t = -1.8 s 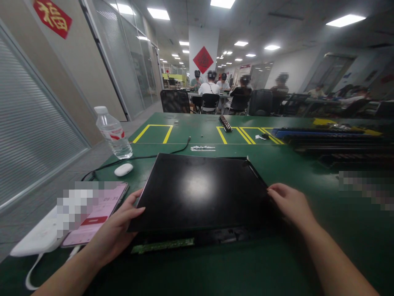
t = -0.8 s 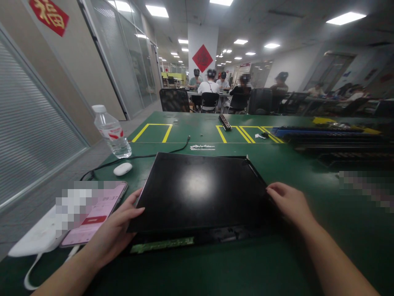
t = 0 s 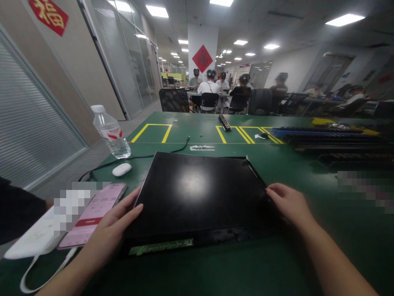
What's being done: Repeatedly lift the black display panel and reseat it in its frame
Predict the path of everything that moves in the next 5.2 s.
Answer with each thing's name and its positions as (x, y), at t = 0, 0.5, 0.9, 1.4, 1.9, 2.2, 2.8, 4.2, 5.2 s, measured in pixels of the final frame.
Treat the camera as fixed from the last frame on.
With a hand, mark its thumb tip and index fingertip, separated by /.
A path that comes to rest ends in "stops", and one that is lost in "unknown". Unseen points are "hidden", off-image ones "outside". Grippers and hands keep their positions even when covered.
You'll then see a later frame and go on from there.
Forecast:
left hand: (147, 201)/(147, 186) (152, 208)/(151, 196) (151, 208)/(151, 201) (151, 209)/(153, 201) (153, 211)/(153, 197) (152, 210)/(153, 197) (148, 209)/(150, 195) (145, 234)/(160, 212) (147, 209)/(152, 198)
right hand: (268, 189)/(265, 192) (267, 189)/(266, 193) (267, 189)/(265, 192) (268, 189)/(265, 192) (268, 189)/(265, 192) (268, 190)/(265, 192) (268, 189)/(265, 192) (258, 196)/(251, 192) (267, 190)/(262, 189)

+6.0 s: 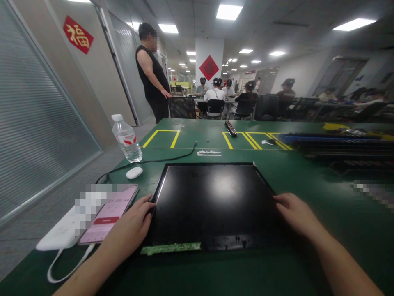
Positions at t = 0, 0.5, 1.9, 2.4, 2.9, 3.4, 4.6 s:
black display panel: (212, 198) (212, 198) (212, 196) (212, 197) (211, 196) (211, 196) (213, 189)
left hand: (151, 212)/(157, 207) (149, 213)/(158, 208) (160, 206)/(156, 193) (162, 212)/(161, 194) (163, 211)/(160, 187) (162, 212)/(160, 187) (158, 210)/(155, 181)
right hand: (278, 202)/(271, 200) (277, 202)/(271, 199) (275, 201)/(272, 199) (275, 201)/(272, 200) (278, 200)/(271, 200) (277, 200)/(271, 201) (276, 192)/(275, 192)

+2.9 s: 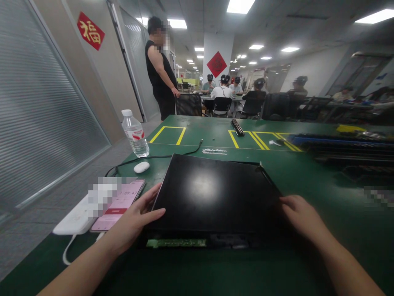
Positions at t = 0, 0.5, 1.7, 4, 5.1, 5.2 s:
black display panel: (216, 193) (216, 193) (219, 187) hidden (317, 185) (317, 185)
left hand: (169, 206)/(166, 182) (168, 206)/(166, 182) (165, 204)/(161, 175) (176, 235)/(183, 207) (176, 238)/(189, 214) (178, 244)/(195, 226)
right hand: (284, 202)/(277, 201) (283, 202)/(277, 202) (283, 194)/(282, 193) unknown

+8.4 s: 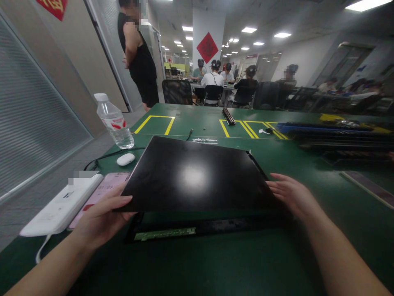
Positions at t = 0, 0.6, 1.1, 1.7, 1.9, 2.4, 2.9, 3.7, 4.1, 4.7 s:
black display panel: (200, 175) (203, 179) (205, 180) stops
left hand: (138, 194)/(141, 168) (145, 199)/(153, 179) (150, 200)/(156, 183) (152, 201)/(156, 184) (152, 201)/(156, 183) (147, 196)/(155, 179) (153, 198)/(155, 178) (154, 199)/(155, 179) (155, 199)/(156, 180) (157, 200)/(155, 181)
right hand: (273, 184)/(270, 175) (275, 182)/(272, 176) (273, 183)/(270, 179) (271, 183)/(268, 180) (271, 184)/(268, 181) (270, 184)/(267, 182) stops

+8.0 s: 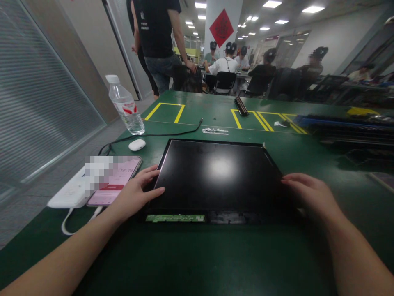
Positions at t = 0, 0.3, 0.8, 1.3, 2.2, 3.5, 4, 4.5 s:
left hand: (167, 187)/(166, 173) (168, 186)/(166, 175) (166, 185)/(165, 175) (165, 186)/(164, 175) (161, 206)/(169, 182) (160, 184)/(163, 176) (157, 187)/(162, 179) (155, 186)/(164, 181)

